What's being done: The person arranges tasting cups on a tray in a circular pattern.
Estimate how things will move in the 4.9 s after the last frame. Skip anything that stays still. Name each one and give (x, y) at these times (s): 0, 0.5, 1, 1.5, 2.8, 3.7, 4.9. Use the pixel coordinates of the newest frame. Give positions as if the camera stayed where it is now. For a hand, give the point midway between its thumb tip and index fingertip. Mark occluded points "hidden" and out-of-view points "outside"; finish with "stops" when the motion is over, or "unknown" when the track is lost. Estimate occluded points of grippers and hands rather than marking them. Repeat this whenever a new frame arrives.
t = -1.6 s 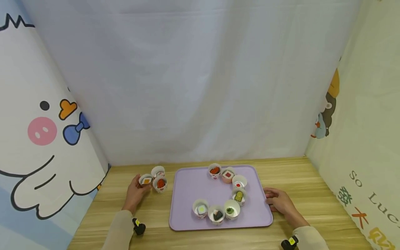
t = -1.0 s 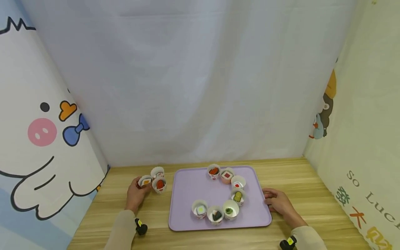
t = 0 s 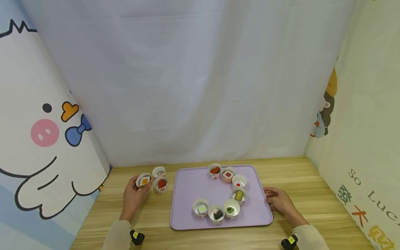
tasting cup with orange-centered sushi: (144, 181) (150, 183) (167, 183) (181, 188) (191, 195) stops
left hand: (147, 175) (154, 178) (169, 179) (182, 183) (191, 191) (193, 191) (178, 179)

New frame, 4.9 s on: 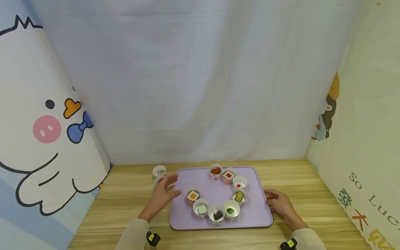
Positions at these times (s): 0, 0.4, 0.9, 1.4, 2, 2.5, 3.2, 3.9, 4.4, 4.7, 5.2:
tasting cup with red roe sushi: (161, 183) (161, 183) (161, 183) (161, 183) (161, 183) (160, 185) (162, 183) (176, 175) (183, 175) (188, 176) (193, 179)
left hand: (178, 179) (167, 172) (154, 169) (158, 176) (163, 178) (161, 180) (164, 178) (177, 171) (183, 171) (188, 172) (193, 174)

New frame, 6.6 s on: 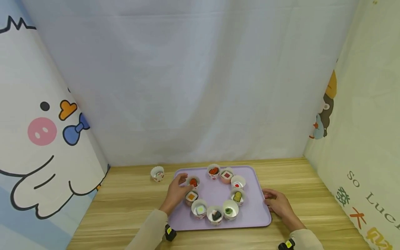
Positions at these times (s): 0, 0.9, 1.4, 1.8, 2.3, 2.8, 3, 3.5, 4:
tasting cup with white sushi: (157, 174) (157, 174) (157, 174) (157, 174) (157, 173) (158, 172) (157, 173) (159, 172) (170, 171)
left hand: (188, 177) (166, 169) (155, 165) (155, 166) (157, 167) (159, 169) (159, 170) (161, 169) (172, 168)

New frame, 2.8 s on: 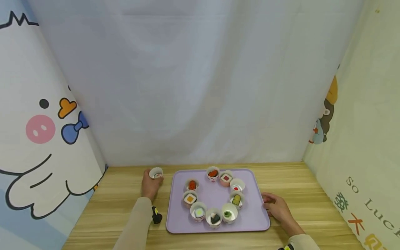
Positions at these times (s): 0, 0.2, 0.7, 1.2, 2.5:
tasting cup with white sushi: (156, 174) (156, 174) (158, 173) (169, 173) (197, 167)
left hand: (157, 170) (157, 171) (159, 170) (171, 169) (197, 165)

